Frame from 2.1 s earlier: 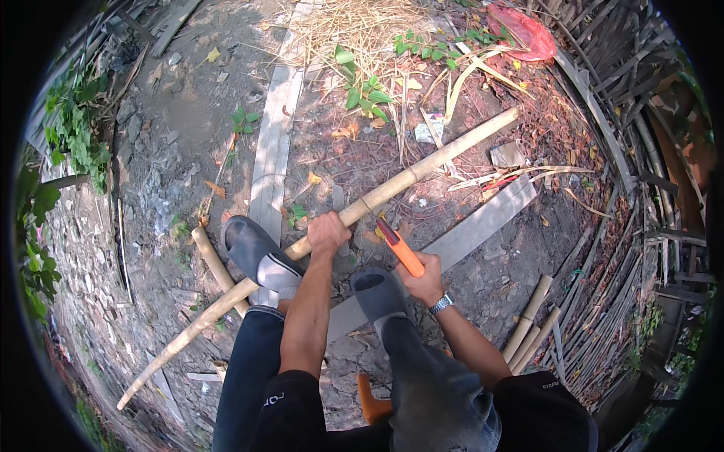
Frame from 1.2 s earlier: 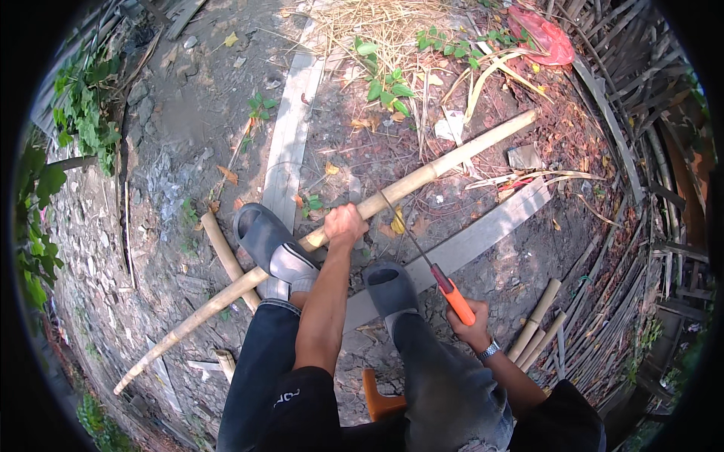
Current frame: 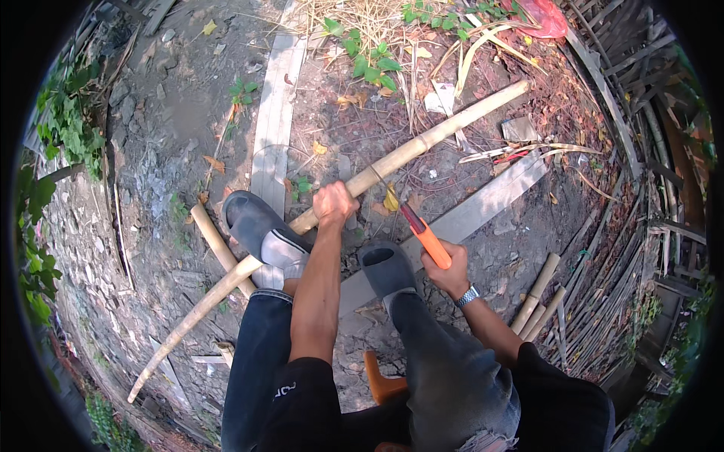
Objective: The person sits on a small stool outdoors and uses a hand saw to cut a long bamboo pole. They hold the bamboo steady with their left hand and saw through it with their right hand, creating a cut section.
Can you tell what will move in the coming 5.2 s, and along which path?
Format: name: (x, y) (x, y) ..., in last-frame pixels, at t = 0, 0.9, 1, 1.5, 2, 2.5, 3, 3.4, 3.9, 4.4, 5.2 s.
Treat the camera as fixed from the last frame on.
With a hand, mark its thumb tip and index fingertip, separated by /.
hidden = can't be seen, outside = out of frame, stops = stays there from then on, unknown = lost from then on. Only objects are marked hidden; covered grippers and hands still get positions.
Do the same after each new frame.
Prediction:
hand saw with orange handle: (405, 208) (410, 227) (415, 236) (407, 209) (405, 196) (413, 213) (433, 261) (387, 203) (435, 190) (424, 236) (394, 198)
right hand: (427, 261)/(427, 259) (430, 274)/(429, 270) (433, 282)/(432, 277) (431, 262)/(430, 260) (425, 242)/(423, 236) (436, 264)/(434, 260) (452, 302)/(451, 303) (412, 253)/(414, 251) (454, 256)/(452, 251) (443, 281)/(442, 281) (411, 243)/(411, 238)

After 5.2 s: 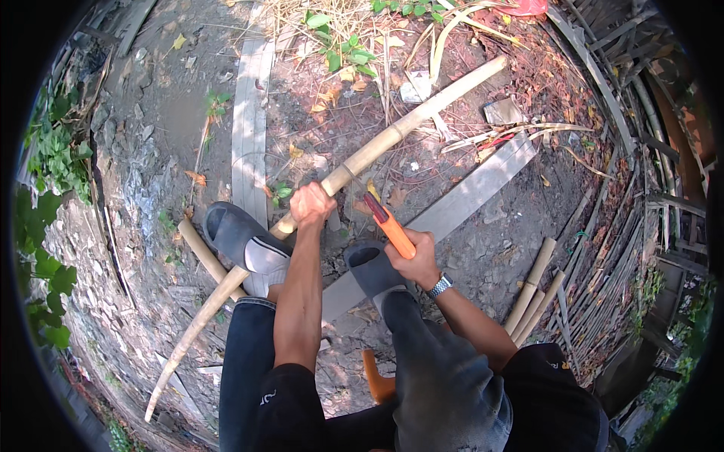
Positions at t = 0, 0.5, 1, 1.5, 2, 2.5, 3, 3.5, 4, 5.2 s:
hand saw with orange handle: (370, 199) (373, 206) (382, 218) (368, 196) (377, 223) (411, 173) (402, 227) (410, 219) (389, 220) (390, 209)
long bamboo pole: (328, 186) (328, 193) (330, 192) (323, 188) (326, 190) (320, 181) (327, 192) (319, 181) (317, 171) (317, 169)
left hand: (321, 200)/(316, 198) (324, 201)/(316, 199) (327, 204)/(320, 198) (318, 202)/(314, 195) (321, 206)/(316, 197) (316, 200)/(312, 194) (324, 202)/(316, 194) (321, 190)/(310, 170) (320, 178)/(306, 172) (317, 178)/(308, 171)
right hand: (391, 243)/(391, 238) (393, 252)/(396, 246) (397, 255)/(399, 251) (396, 242)/(400, 239) (389, 258)/(393, 253) (421, 229)/(424, 225) (419, 273)/(420, 267) (423, 266)/(426, 264) (410, 263)/(414, 259) (413, 248)/(414, 248)

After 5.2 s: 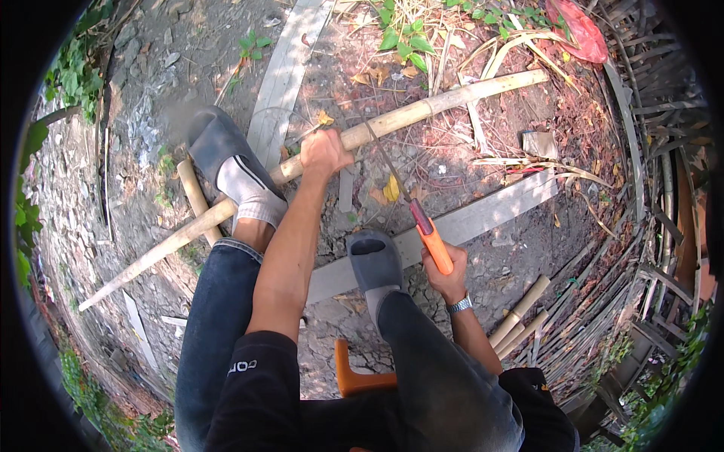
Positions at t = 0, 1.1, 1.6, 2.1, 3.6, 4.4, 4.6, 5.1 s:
hand saw with orange handle: (413, 205) (414, 212) (429, 223) (423, 215) (418, 208) (409, 181) (420, 199) (400, 171)
right hand: (425, 251)/(426, 250) (427, 260)/(425, 255) (438, 263)/(435, 255) (432, 260)/(430, 253) (429, 253)/(429, 248) (425, 231)/(422, 223) (433, 240)/(430, 230) (416, 216)/(415, 213)

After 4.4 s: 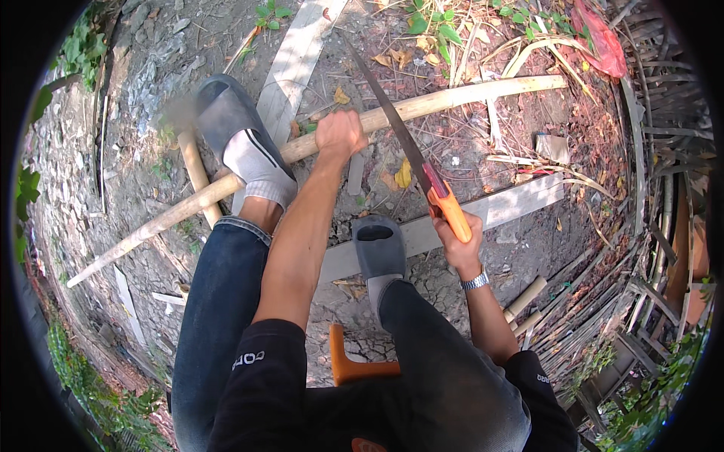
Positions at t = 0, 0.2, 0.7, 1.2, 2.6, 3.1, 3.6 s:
hand saw with orange handle: (424, 169) (434, 189) (417, 158) (424, 162) (427, 195) (417, 150) (408, 139)
right hand: (437, 222)/(434, 213) (444, 231)/(441, 222) (429, 206)/(427, 203) (438, 210)/(434, 204) (434, 237)/(432, 229) (426, 197)/(422, 194) (422, 196)/(421, 194)

